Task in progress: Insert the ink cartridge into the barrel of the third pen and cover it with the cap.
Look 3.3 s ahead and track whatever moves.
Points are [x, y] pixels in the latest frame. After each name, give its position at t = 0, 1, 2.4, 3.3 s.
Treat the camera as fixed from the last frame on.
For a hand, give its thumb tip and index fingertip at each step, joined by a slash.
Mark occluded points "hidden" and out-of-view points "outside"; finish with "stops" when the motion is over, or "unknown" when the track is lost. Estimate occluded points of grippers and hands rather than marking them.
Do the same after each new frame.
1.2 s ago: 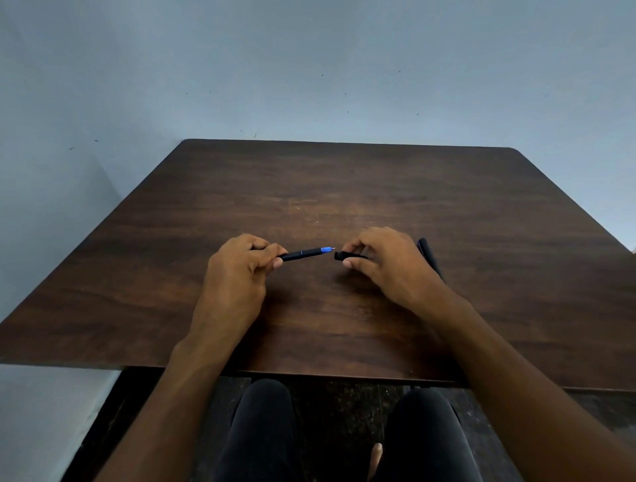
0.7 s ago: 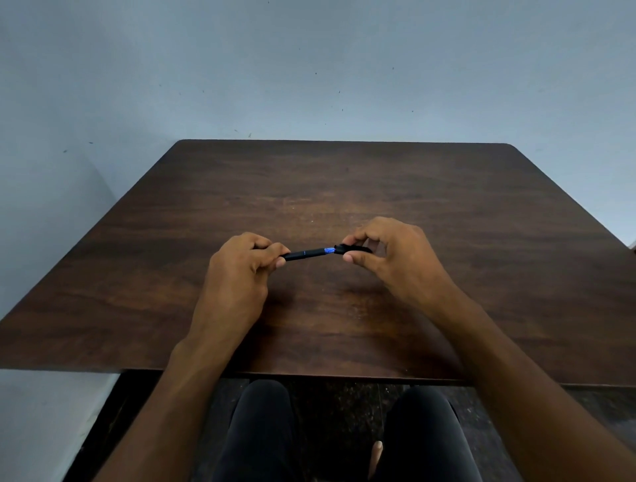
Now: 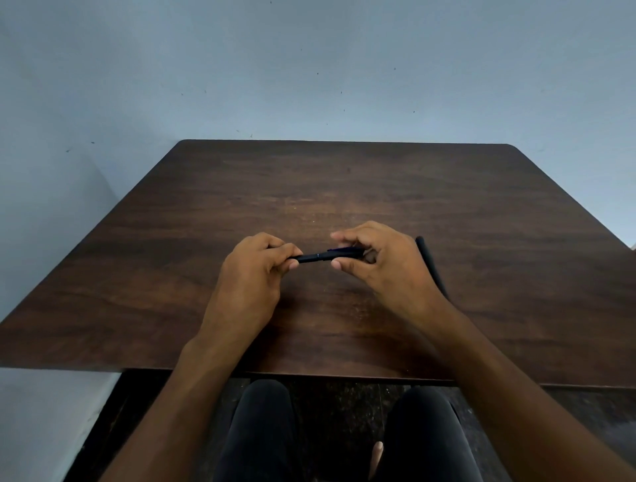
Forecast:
black pen with blue tip: [306, 258] [312, 252] [427, 299] hidden
black pen cap: [346, 252] [341, 240] [411, 251] [408, 255]
left hand: [291, 259]/[298, 251] [293, 256]/[300, 251] [402, 269]/[401, 263] [388, 260]/[388, 255]
right hand: [333, 261]/[332, 233] [357, 236]/[356, 227] [412, 262]/[420, 261] [410, 263]/[430, 267]

